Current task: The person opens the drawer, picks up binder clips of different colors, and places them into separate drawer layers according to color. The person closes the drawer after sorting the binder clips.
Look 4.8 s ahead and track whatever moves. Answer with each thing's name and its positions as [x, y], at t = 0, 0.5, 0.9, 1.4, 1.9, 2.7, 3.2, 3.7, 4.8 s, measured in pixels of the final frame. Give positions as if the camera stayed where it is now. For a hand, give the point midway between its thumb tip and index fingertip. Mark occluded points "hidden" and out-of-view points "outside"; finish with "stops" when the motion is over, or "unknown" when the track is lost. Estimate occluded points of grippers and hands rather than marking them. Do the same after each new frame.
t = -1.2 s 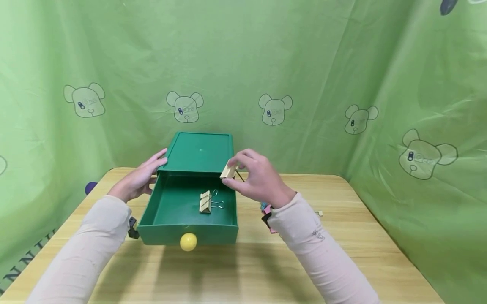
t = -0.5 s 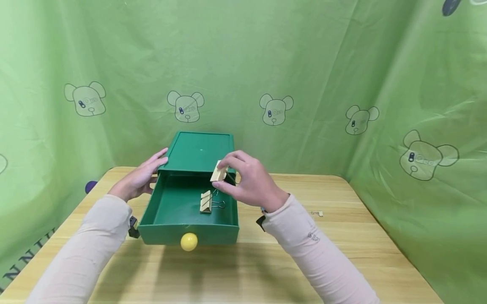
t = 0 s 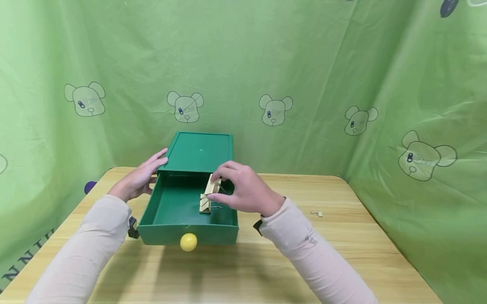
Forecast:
large yellow binder clip: [212, 186] [213, 200] [210, 208] [202, 220] stops
right hand: [223, 191] [224, 203] [223, 208] [231, 197] [254, 180] [293, 177] [307, 182] [318, 191] [324, 209]

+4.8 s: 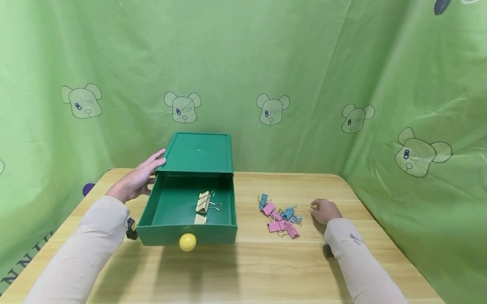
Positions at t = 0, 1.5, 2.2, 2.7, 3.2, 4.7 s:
small yellow binder clip: hidden [314, 212] [316, 207] [315, 203] [312, 197] [297, 183]
right hand: [323, 207] [325, 214] [324, 208] [322, 204] [318, 198] [306, 184]

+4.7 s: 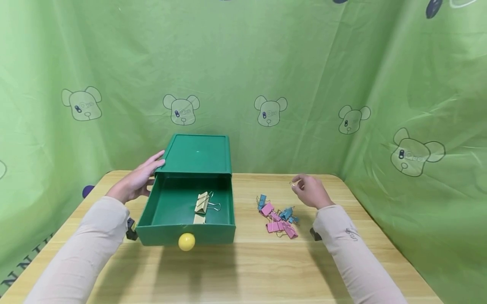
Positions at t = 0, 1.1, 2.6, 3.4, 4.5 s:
small yellow binder clip: [295, 183] [282, 176] [259, 170] [248, 170] [232, 173]
right hand: [303, 184] [289, 177] [268, 171] [257, 172] [244, 174]

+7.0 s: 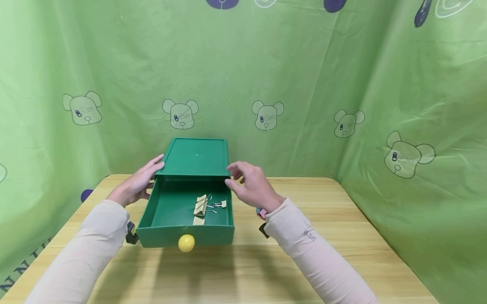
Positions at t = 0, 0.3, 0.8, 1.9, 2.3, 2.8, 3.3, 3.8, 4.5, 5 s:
left hand: [177, 157] [175, 157] [165, 164] [154, 194] [155, 197] [156, 197] [159, 194] [161, 191] [163, 187] [165, 186]
right hand: [238, 176] [241, 171] [250, 169] [251, 188] [249, 192] unknown

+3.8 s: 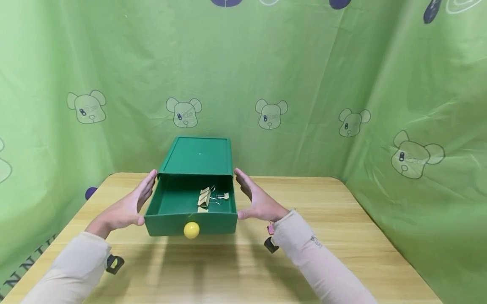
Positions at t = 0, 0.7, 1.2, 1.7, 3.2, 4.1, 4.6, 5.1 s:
green drawer with yellow knob: [193, 206] [193, 204] [194, 203] [194, 201] [193, 197] [193, 194] stops
left hand: [164, 190] [165, 186] [167, 185] [168, 185] [171, 181] stops

